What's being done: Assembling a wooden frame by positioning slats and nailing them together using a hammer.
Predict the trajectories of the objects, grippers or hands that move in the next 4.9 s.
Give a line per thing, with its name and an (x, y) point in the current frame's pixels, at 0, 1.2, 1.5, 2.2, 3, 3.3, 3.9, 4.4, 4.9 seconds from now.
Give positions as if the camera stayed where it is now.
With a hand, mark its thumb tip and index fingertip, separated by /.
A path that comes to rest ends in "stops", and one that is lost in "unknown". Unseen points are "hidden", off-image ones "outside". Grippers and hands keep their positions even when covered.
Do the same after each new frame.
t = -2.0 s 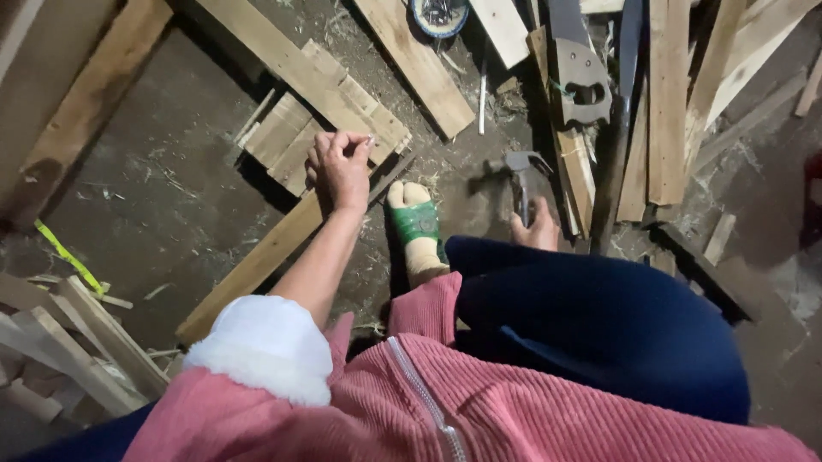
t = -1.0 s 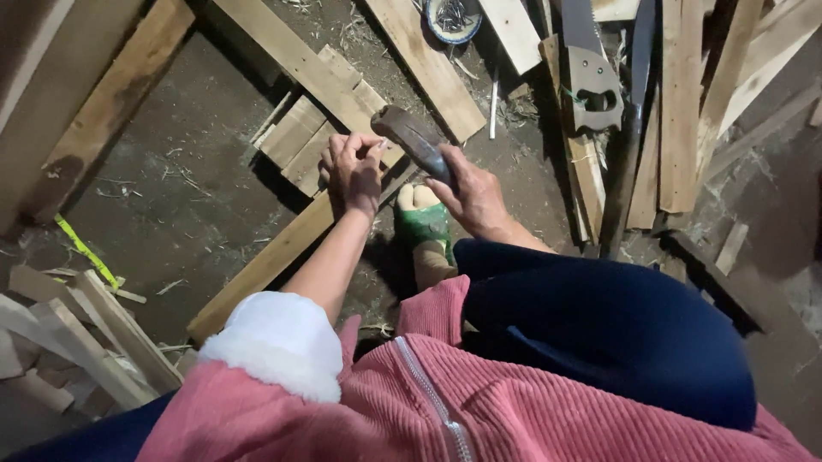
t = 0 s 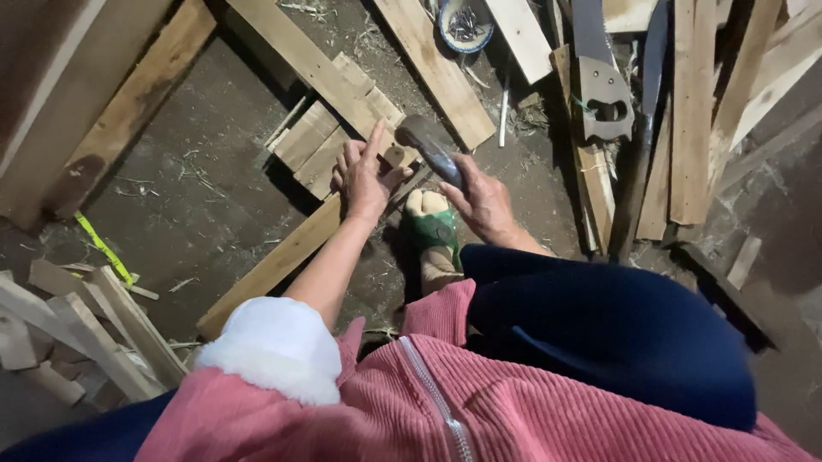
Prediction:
claw hammer: (430, 151) (435, 143) (450, 141) (465, 166) (453, 143) (455, 143) (441, 152) (450, 150) (426, 155)
L-shaped wooden frame: (315, 71) (317, 65) (317, 66) (296, 65) (281, 70) (279, 67) (300, 71) (311, 69) (313, 70)
left hand: (412, 173)/(383, 122) (417, 170)/(384, 123) (417, 176)/(387, 120) (399, 178)/(381, 105) (401, 175)/(391, 117) (402, 169)/(388, 124) (424, 173)/(365, 120) stops
right hand: (440, 187)/(446, 159) (447, 180)/(463, 149) (454, 179)/(461, 150) (463, 198)/(471, 176) (449, 177)/(456, 155) (449, 177)/(456, 155) (438, 182)/(446, 156) (445, 183)/(454, 158) (432, 188)/(440, 164)

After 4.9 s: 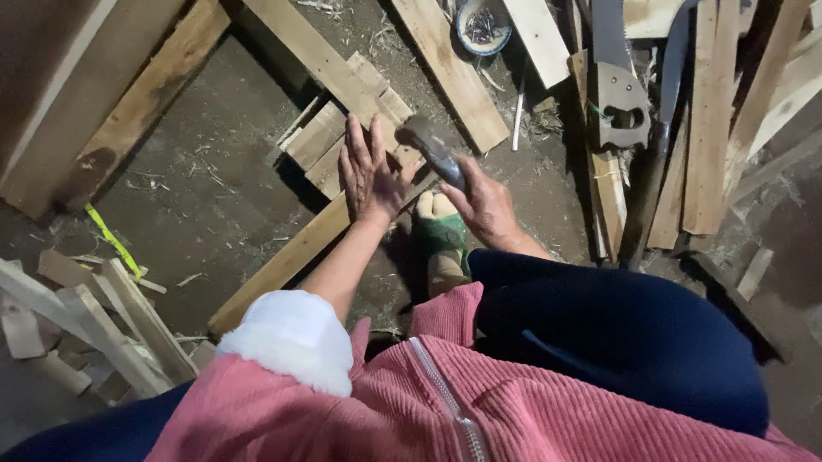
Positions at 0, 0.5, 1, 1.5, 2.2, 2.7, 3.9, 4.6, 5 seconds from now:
claw hammer: (434, 153) (425, 139) (440, 133) (447, 135) (428, 144) (433, 138) (536, 174) (571, 204) (571, 204)
left hand: (420, 161)/(374, 115) (420, 164)/(373, 114) (422, 163)/(373, 117) (422, 165)/(374, 118) (419, 164)/(372, 117) (419, 161)/(368, 119) (422, 182)/(370, 120) (405, 186)/(373, 125) (317, 134)/(289, 101)
right hand: (440, 186)/(448, 162) (438, 175)/(443, 140) (451, 174)/(466, 151) (459, 180)/(476, 151) (447, 179)/(455, 156) (446, 174)/(456, 149) (526, 208)/(543, 191) (390, 155)/(391, 142) (401, 167)/(406, 159)

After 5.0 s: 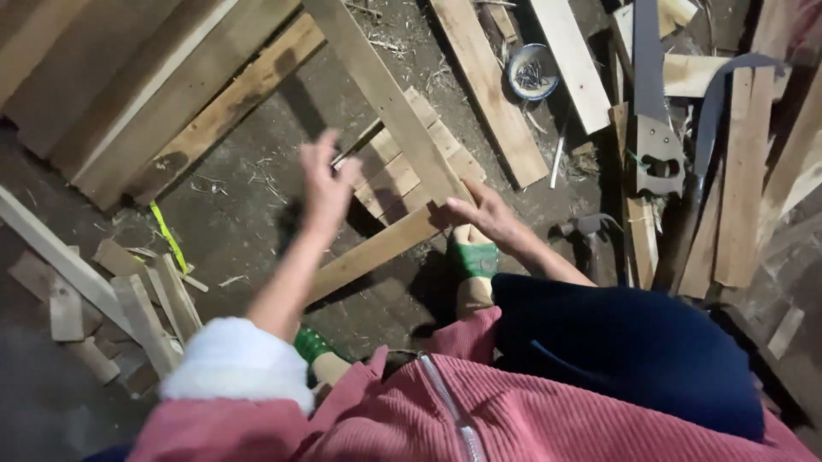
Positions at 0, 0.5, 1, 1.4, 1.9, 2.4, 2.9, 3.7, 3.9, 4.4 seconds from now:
L-shaped wooden frame: (383, 96) (402, 101) (375, 68) (397, 122) (33, 182) (237, 150) (277, 150) (294, 136) (298, 135) (302, 130)
dark-stained wooden slat: (229, 105) (229, 105) (229, 105) (229, 105) (229, 105) (229, 105) (229, 105) (217, 121) (228, 126) (256, 204)
left hand: (360, 165)/(339, 134) (286, 103)/(277, 88) (432, 218)/(423, 195) (381, 17)/outside (264, 146)/(291, 139) (228, 173)/(242, 146) (273, 158)/(274, 141) (233, 162)/(200, 121) (235, 158)/(214, 128) (233, 241)/(236, 198)
right hand: (436, 201)/(441, 194) (457, 212)/(456, 191) (452, 160)/(465, 121) (408, 203)/(399, 120) (518, 50)/(516, 73) (442, 3)/outside outside (325, 185)/(335, 196) (328, 182)/(337, 192) (332, 166)/(346, 177)

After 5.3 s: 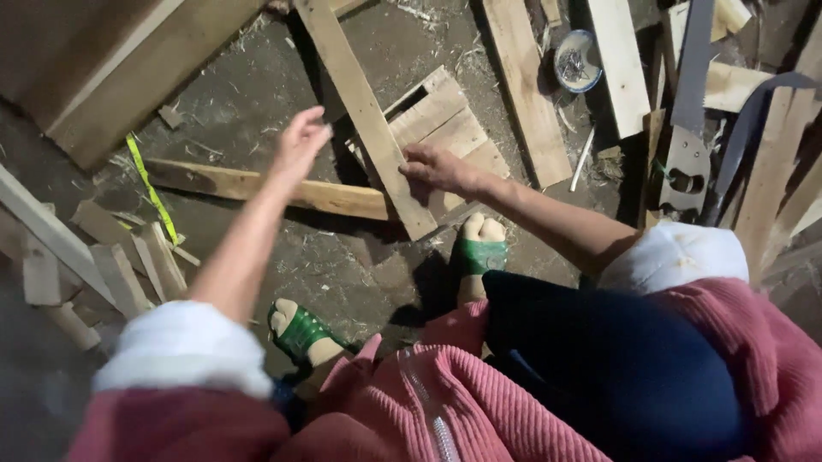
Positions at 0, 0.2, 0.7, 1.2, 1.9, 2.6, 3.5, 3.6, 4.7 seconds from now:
L-shaped wooden frame: (363, 113) (361, 114) (357, 103) (356, 92) (352, 98) (350, 85) (363, 105) (363, 101) (355, 74)
dark-stained wooden slat: (263, 187) (263, 187) (263, 187) (303, 198) (462, 171) (524, 184) (541, 145) (539, 140) (527, 131)
left hand: (331, 130)/(322, 108) (344, 93)/(330, 90) (330, 73)/(321, 65) (341, 71)/(349, 62) (344, 98)/(339, 73) (348, 97)/(341, 84) (361, 144)/(352, 125) (368, 154)/(355, 139) (390, 185)/(379, 193)
right hand: (397, 168)/(401, 171) (396, 185)/(399, 178) (390, 162)/(390, 162) (406, 218)/(386, 190) (597, 159)/(586, 131) (539, 198)/(532, 165) (551, 152)/(547, 119) (549, 140)/(543, 113) (527, 143)/(533, 103)

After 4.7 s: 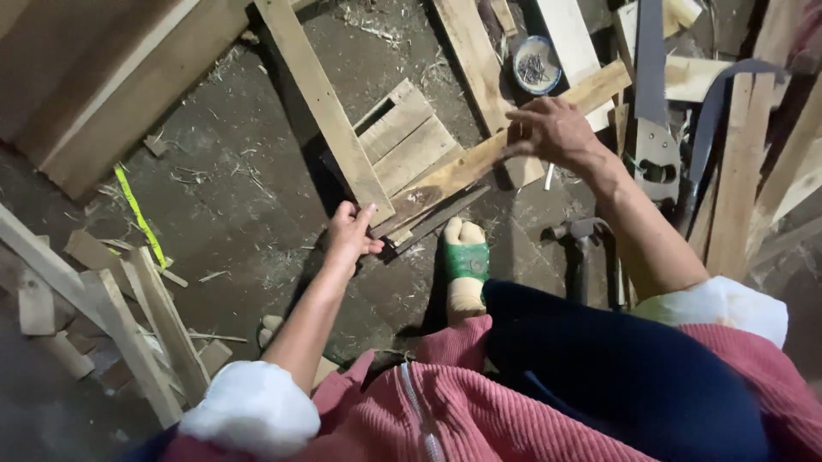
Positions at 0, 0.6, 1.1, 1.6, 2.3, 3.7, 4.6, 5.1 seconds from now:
L-shaped wooden frame: (322, 105) (323, 90) (333, 99) (333, 99) (333, 99) (343, 121) stops
dark-stained wooden slat: (498, 148) (508, 144) (508, 144) (501, 147) (503, 149) (516, 134) stops
blue-rimmed bowl of nails: (537, 65) (529, 48) (368, 165) (269, 196) (272, 213) stops
left hand: (370, 205)/(361, 213) (371, 212)/(361, 217) (365, 175)/(357, 172) (254, 200)/(259, 203) (353, 189)/(349, 195) (375, 199)/(365, 192) (278, 205)/(274, 204) (274, 216)/(268, 221)
right hand: (502, 156)/(506, 116) (528, 77)/(523, 52) (371, 204)/(367, 198) (492, 192)/(479, 138) (482, 158)/(469, 140) (477, 177)/(462, 132) (391, 215)/(393, 189) (392, 204)/(390, 191)

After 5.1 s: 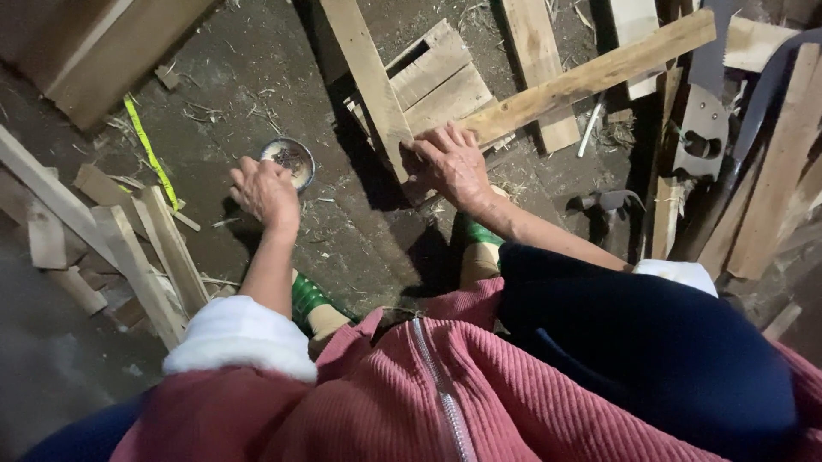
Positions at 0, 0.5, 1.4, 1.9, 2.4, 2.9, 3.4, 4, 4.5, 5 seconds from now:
claw hammer: (608, 223) (608, 223) (608, 223) (608, 223) (608, 223) (608, 230) (601, 215) (442, 177) (437, 170) (456, 171)
left hand: (288, 171)/(281, 176) (289, 170)/(287, 175) (404, 169)/(403, 165) (406, 166)/(403, 164) (404, 163)/(406, 165) (398, 162)/(402, 165) (395, 160)/(398, 163) (395, 161)/(395, 162) (397, 160)/(395, 166) (416, 186)/(402, 163)
right hand: (413, 165)/(412, 151) (410, 175)/(413, 148) (408, 180)/(405, 139) (406, 180)/(407, 140) (411, 177)/(409, 135) (586, 243)/(607, 234) (578, 246)/(595, 239) (466, 209)/(471, 186) (465, 203)/(467, 173) (475, 207)/(481, 181)

